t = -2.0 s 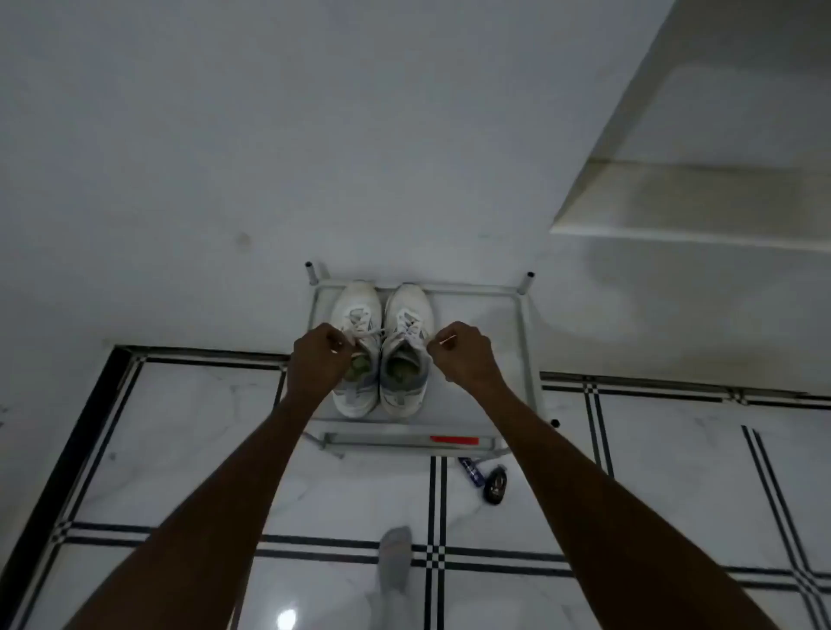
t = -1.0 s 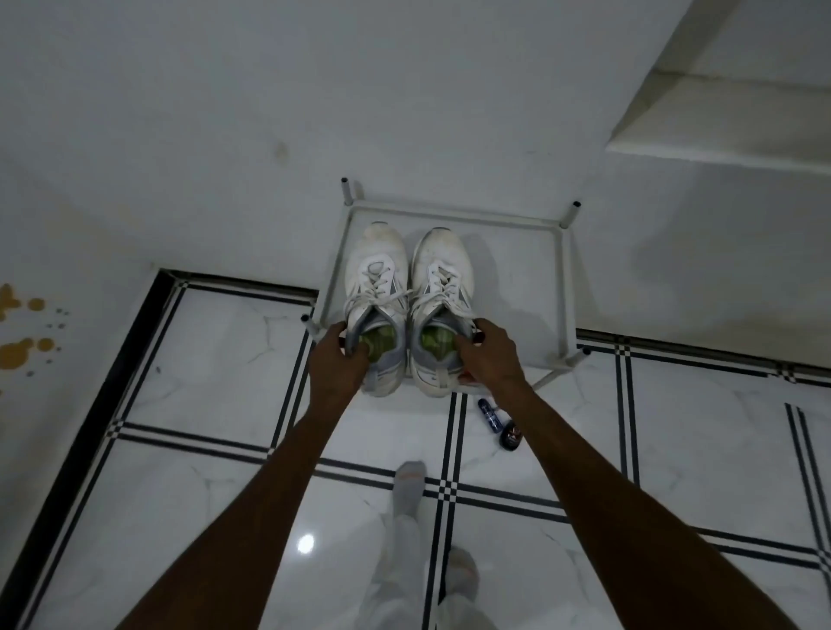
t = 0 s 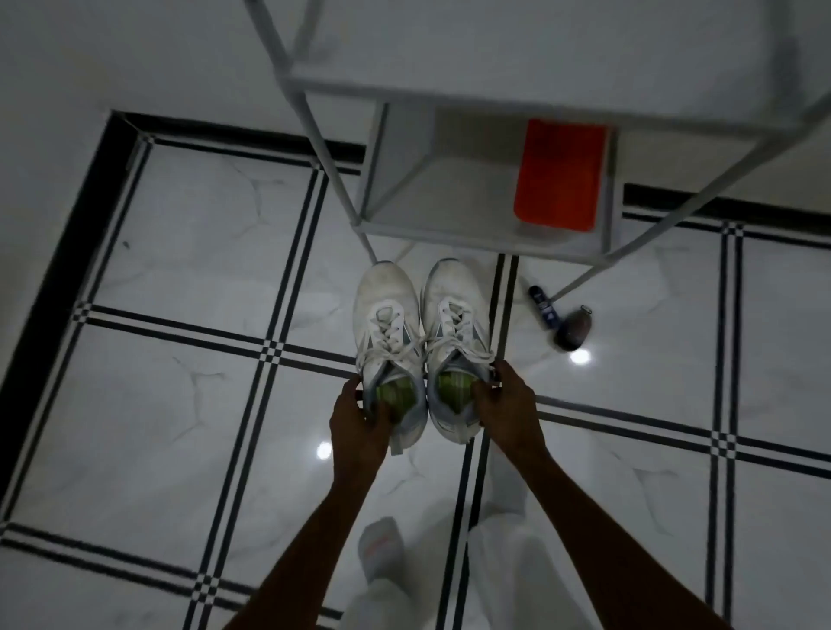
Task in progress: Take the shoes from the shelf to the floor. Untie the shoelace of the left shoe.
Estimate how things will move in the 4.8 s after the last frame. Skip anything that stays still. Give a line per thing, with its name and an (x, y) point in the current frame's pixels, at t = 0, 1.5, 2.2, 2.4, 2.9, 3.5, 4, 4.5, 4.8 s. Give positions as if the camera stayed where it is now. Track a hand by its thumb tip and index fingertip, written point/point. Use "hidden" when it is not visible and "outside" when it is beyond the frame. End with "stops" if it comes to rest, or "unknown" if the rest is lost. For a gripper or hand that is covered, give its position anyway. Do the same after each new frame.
white sneaker with green insole: (391, 356) (408, 345) (408, 346) (409, 346) (408, 346) (408, 360) (409, 350) stops
white sneaker with green insole: (457, 349) (453, 305) stops
white shoelace: (390, 340) (406, 335) (405, 335) (406, 335) (407, 334) (409, 343) (407, 336) stops
left hand: (385, 400)/(367, 377) (389, 338)/(391, 340) (399, 341)/(390, 344) (407, 345)/(400, 345) (391, 346)/(397, 339) (366, 330)/(373, 342) (364, 339)/(343, 340) (390, 345)/(380, 332) (401, 347)/(396, 336)
right hand: (475, 380)/(479, 359) (423, 334)/(421, 335) (417, 344)/(432, 344) (413, 345)/(425, 342) (424, 345)/(416, 338) (424, 304)/(423, 324) (430, 319)/(452, 297) (424, 346)/(431, 336) (414, 346)/(420, 344)

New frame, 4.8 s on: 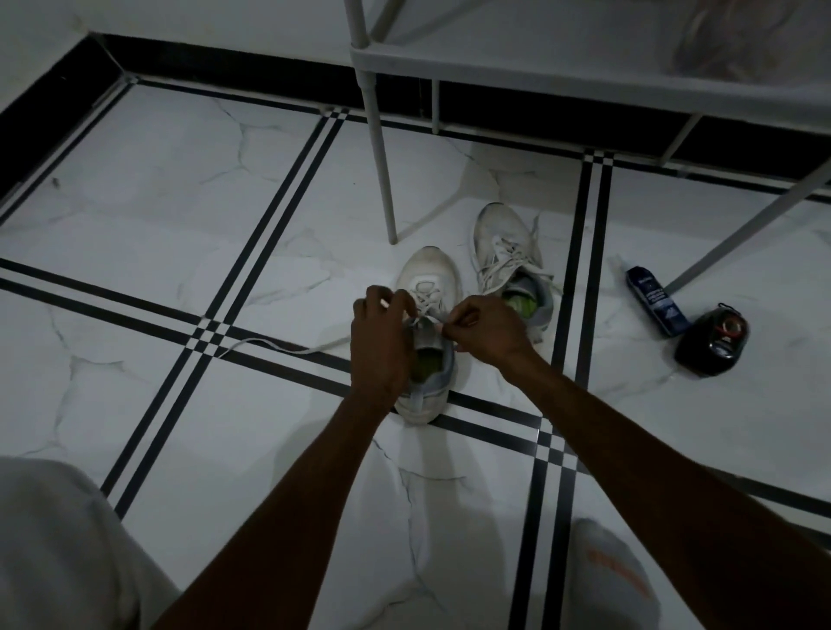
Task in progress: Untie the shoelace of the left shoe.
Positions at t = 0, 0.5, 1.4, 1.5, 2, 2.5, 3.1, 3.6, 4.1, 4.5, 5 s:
white shoelace: (427, 307) (431, 305) (421, 302) (421, 302) (416, 308) (408, 318) (409, 318) (409, 319) (425, 303) (409, 318) (429, 306)
left hand: (416, 331)/(410, 310) (407, 310)/(396, 301) (418, 325)/(411, 307) (425, 327)/(420, 318) (417, 324)/(375, 308) (401, 323)/(398, 326) (400, 324)/(396, 326) (398, 324)/(395, 324) (395, 328)/(392, 326) (394, 331)/(393, 324) (400, 318)/(393, 317)
right hand: (439, 331)/(450, 327) (449, 324)/(456, 329) (436, 323)/(444, 327) (438, 324)/(444, 328) (433, 323)/(450, 319) (419, 316)/(420, 310) (420, 318)/(420, 311) (415, 321)/(416, 306) (470, 281)/(465, 276) (410, 331)/(407, 325) (446, 328)/(436, 288)

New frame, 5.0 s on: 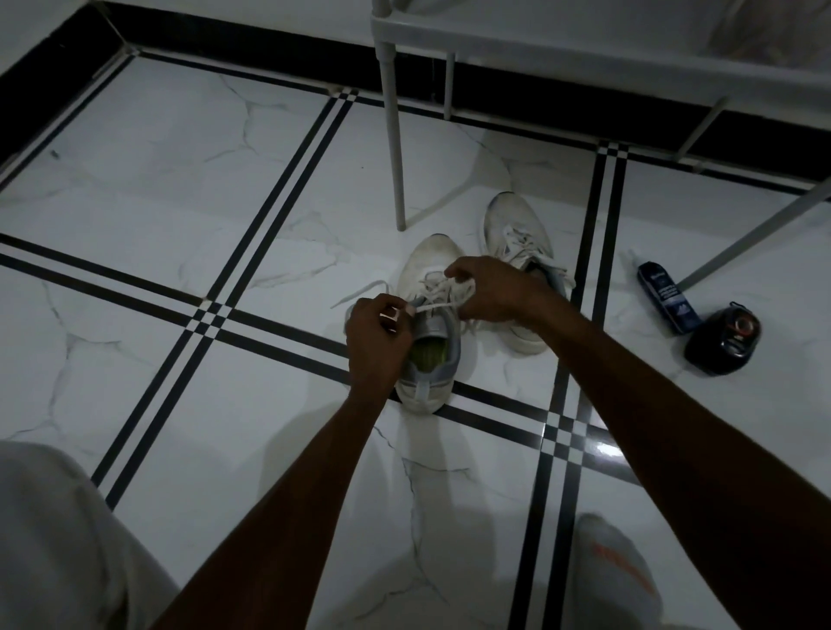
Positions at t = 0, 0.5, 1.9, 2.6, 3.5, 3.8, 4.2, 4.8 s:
white shoelace: (439, 294) (416, 301) (422, 296) (430, 288) (410, 295) (424, 288) (414, 297) (436, 289)
left hand: (409, 305)/(402, 304) (402, 307)/(398, 303) (351, 282)/(344, 277) (420, 299)/(411, 274) (357, 268)/(347, 271) (421, 304)/(403, 298) (400, 301)/(398, 303) (400, 303)/(396, 307)
right hand: (457, 317)/(447, 276) (434, 308)/(432, 300) (453, 311)/(455, 312) (445, 305)/(450, 308) (450, 311)/(453, 313) (444, 310)/(450, 301) (433, 292)/(431, 285) (477, 260)/(477, 248)

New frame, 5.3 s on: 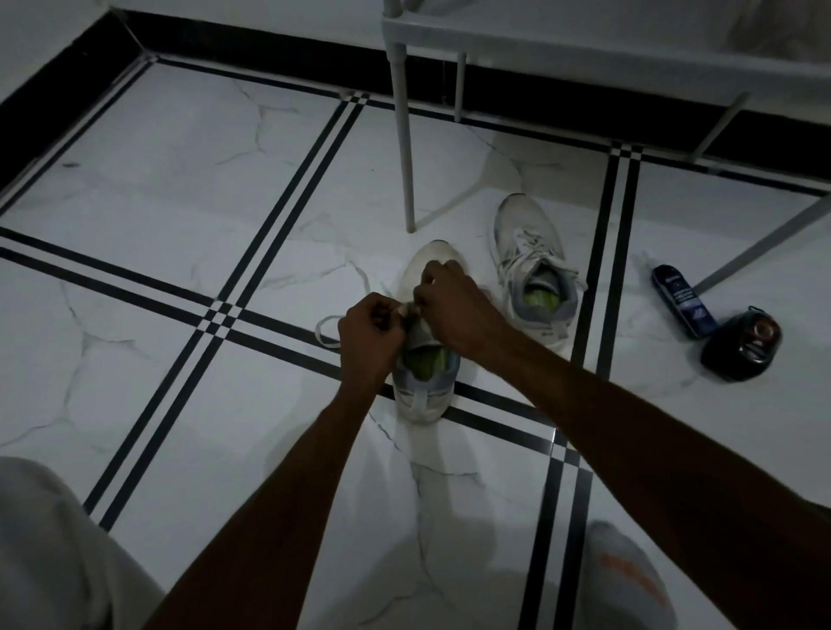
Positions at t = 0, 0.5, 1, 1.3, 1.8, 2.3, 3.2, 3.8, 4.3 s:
white shoelace: (410, 305) (422, 301) (432, 296) (426, 300) (421, 300) (405, 305) (424, 295) (418, 305) (429, 292)
left hand: (404, 310)/(399, 312) (413, 306)/(400, 302) (429, 310)/(426, 310) (387, 277)/(373, 262) (350, 263)/(327, 255) (317, 274)/(309, 269) (403, 304)/(403, 304) (402, 309)/(402, 308) (400, 315)/(402, 309)
right hand: (429, 305)/(427, 294) (423, 320)/(447, 302) (443, 312)/(452, 320) (448, 313)/(456, 324) (448, 312)/(455, 322) (439, 313)/(453, 321) (450, 313)/(467, 292) (428, 301)/(434, 304) (453, 298)/(448, 277)

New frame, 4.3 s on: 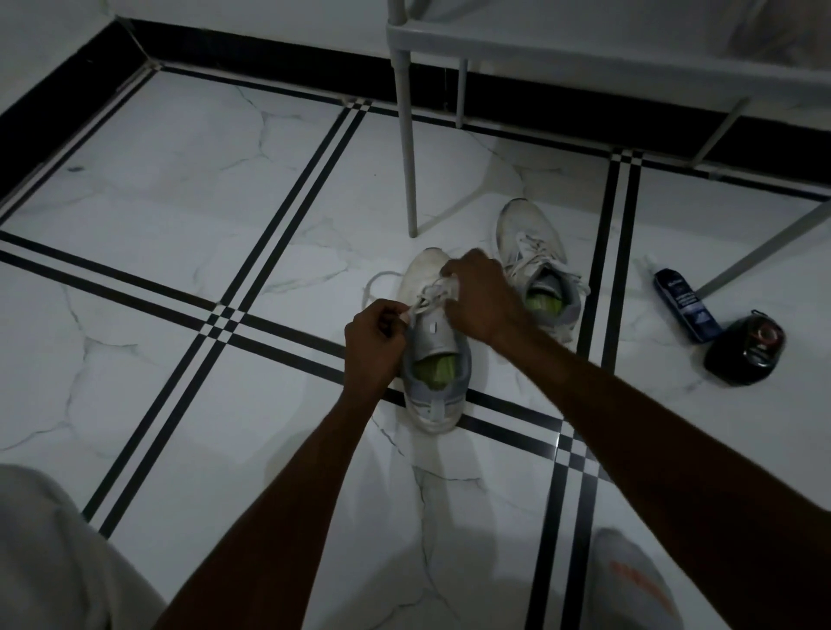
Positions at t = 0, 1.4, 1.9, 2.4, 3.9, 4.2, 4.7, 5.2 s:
white sneaker with green insole: (434, 340) (426, 346) (424, 346) (419, 352) (416, 354) (420, 355) stops
white shoelace: (432, 296) (410, 315) (421, 306) (432, 315) (414, 305) (425, 308) (390, 308) (387, 307)
left hand: (403, 319)/(405, 313) (400, 323)/(403, 316) (398, 322)/(400, 317) (388, 329)/(393, 324) (388, 290)/(389, 295) (429, 323)/(429, 297) (345, 277)/(335, 258) (312, 276)/(304, 272)
right hand: (456, 302)/(451, 281) (422, 317)/(424, 312) (430, 302)/(435, 284) (473, 266)/(475, 269) (437, 319)/(453, 330) (439, 312)/(455, 334) (445, 313)/(462, 332) (445, 313)/(462, 331)

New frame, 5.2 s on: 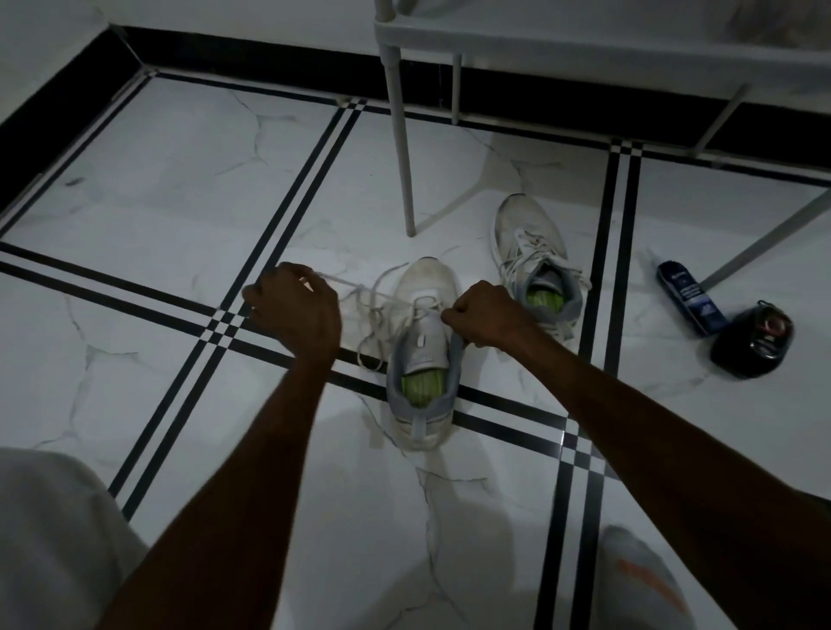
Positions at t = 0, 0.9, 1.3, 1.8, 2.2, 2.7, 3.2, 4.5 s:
white shoelace: (386, 308) (417, 307) (424, 303) (447, 299) (414, 309) (407, 317) (407, 314) (376, 304)
left hand: (309, 279)/(301, 275) (402, 312)/(404, 318) (389, 316)/(388, 324) (389, 321)/(387, 329) (389, 322)/(388, 329) (393, 324)/(393, 328) (403, 320)/(394, 316) (328, 285)/(327, 288)
right hand: (445, 312)/(462, 330) (439, 312)/(431, 297) (466, 275)/(470, 254) (543, 226)/(550, 216) (450, 271)/(450, 259) (428, 311)/(426, 306) (422, 326)/(451, 313) (439, 320)/(449, 330)

